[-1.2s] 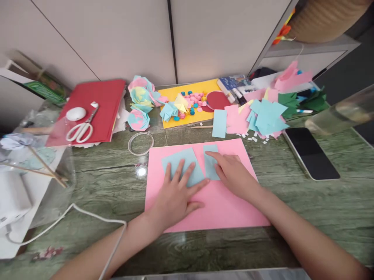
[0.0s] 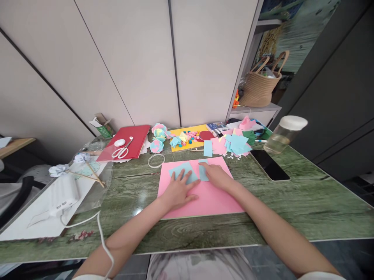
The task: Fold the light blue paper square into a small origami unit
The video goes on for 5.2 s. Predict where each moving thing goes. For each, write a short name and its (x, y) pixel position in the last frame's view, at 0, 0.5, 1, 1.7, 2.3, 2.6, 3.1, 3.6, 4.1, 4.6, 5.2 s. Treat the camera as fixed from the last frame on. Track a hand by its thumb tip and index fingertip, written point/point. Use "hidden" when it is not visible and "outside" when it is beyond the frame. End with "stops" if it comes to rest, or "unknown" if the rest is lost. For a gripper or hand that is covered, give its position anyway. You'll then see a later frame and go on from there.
light blue paper square: (183, 172) (184, 172) (191, 178) (189, 172) (190, 173) (192, 176) (189, 172) (190, 174) (192, 170) (192, 163) (202, 176)
light blue paper strip: (203, 171) (223, 142) (235, 145) (239, 150) stops
right hand: (208, 172)/(201, 164) (223, 153)/(219, 151) (228, 153)/(231, 146) (199, 176)/(194, 159) (198, 172)/(195, 171) (194, 178)/(191, 177) (194, 177)/(194, 178) (205, 165)/(205, 167) (207, 162)/(208, 164) (205, 164)/(203, 155) (203, 172)/(196, 167)

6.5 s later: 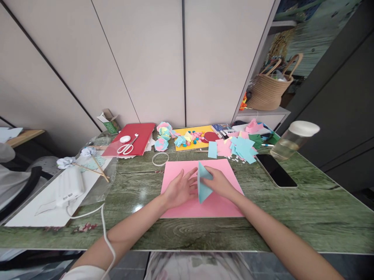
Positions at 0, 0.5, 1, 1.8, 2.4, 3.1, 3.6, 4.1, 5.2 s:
light blue paper square: (203, 183) (198, 190) (191, 177) (191, 175) (190, 180) (189, 179) (190, 181) (191, 181) (195, 186)
left hand: (184, 169)/(199, 169) (195, 183)/(200, 178) (183, 170)/(187, 161) (182, 169)/(187, 161) (186, 171)/(192, 168) (186, 171)/(189, 171) (187, 173)/(191, 174) (190, 178)/(193, 176) (192, 181)/(196, 180)
right hand: (203, 179)/(199, 175) (201, 179)/(196, 168) (185, 199)/(179, 191) (186, 212)/(191, 209) (206, 181)/(195, 182) (203, 182)/(197, 182) (204, 189)/(200, 186) (202, 188)/(200, 188) (199, 179)/(205, 182)

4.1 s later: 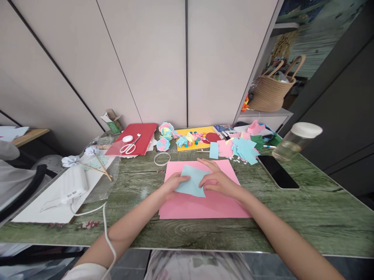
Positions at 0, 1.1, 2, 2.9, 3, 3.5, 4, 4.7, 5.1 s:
light blue paper square: (192, 181) (196, 186) (196, 188) (198, 187) (198, 187) (197, 184) (198, 176) (200, 179) (201, 179)
left hand: (191, 178)/(194, 176) (193, 180)/(197, 180) (196, 182)/(197, 177) (195, 181)/(196, 176) (195, 181)/(195, 176) (195, 178)/(194, 174) (191, 186)/(197, 178) stops
right hand: (203, 188)/(201, 188) (201, 179)/(206, 182) (201, 180)/(199, 175) (201, 179)/(199, 175) (201, 178)/(199, 175) (200, 176)/(197, 174) (199, 171)/(197, 170) (208, 194)/(198, 181) (208, 195)/(198, 182)

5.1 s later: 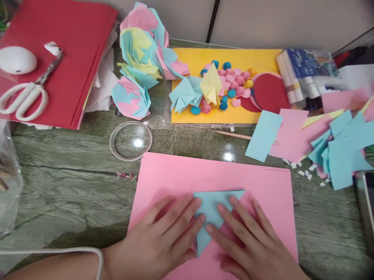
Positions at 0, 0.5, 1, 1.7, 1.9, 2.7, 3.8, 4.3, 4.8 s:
left hand: (191, 250)/(205, 221) (191, 251)/(203, 218) (191, 251)/(203, 218) (193, 251)/(203, 218) (193, 250)/(204, 218) (193, 251)/(203, 218) (194, 252)/(206, 220) (189, 243)/(201, 216) (192, 261)/(207, 228)
right hand: (222, 250)/(207, 228) (221, 248)/(207, 228) (221, 248)/(207, 226) (220, 248)/(206, 226) (220, 249)/(207, 225) (220, 251)/(207, 225) (229, 251)/(223, 226) (227, 254)/(221, 225) (226, 250)/(220, 224)

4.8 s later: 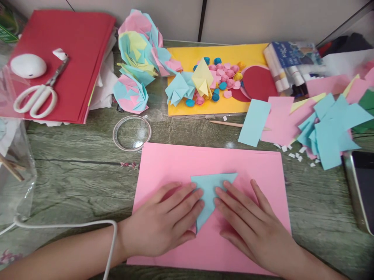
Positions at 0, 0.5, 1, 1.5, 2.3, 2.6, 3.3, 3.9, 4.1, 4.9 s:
left hand: (191, 235)/(204, 207) (193, 234)/(203, 206) (193, 234)/(203, 206) (193, 237)/(202, 208) (189, 226)/(203, 208) (188, 225)/(203, 208) (193, 221)/(205, 201) (201, 233)/(204, 199) (199, 233)/(204, 200) (198, 230)/(208, 198)
right hand: (222, 226)/(216, 204) (222, 225)/(215, 204) (223, 223)/(216, 204) (222, 224)/(215, 204) (222, 238)/(217, 208) (221, 243)/(216, 212) (213, 267)/(199, 236) (222, 237)/(211, 218) (218, 234)/(207, 208) (227, 222)/(218, 196)

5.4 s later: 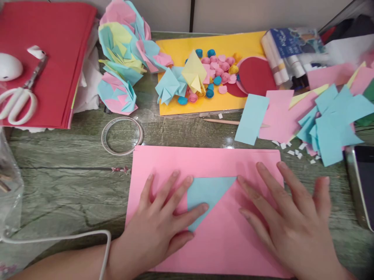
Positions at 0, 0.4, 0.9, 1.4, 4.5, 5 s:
light blue paper square: (205, 196) (204, 196) (202, 199) (201, 203) stops
left hand: (194, 234)/(207, 206) (194, 236)/(211, 212) (192, 248)/(213, 226) outside/(195, 269) unknown
right hand: (244, 206)/(243, 181) (218, 234)/(207, 205) (236, 211)/(235, 183) (235, 223)/(235, 188) (239, 191)/(237, 171) (237, 203)/(230, 180)

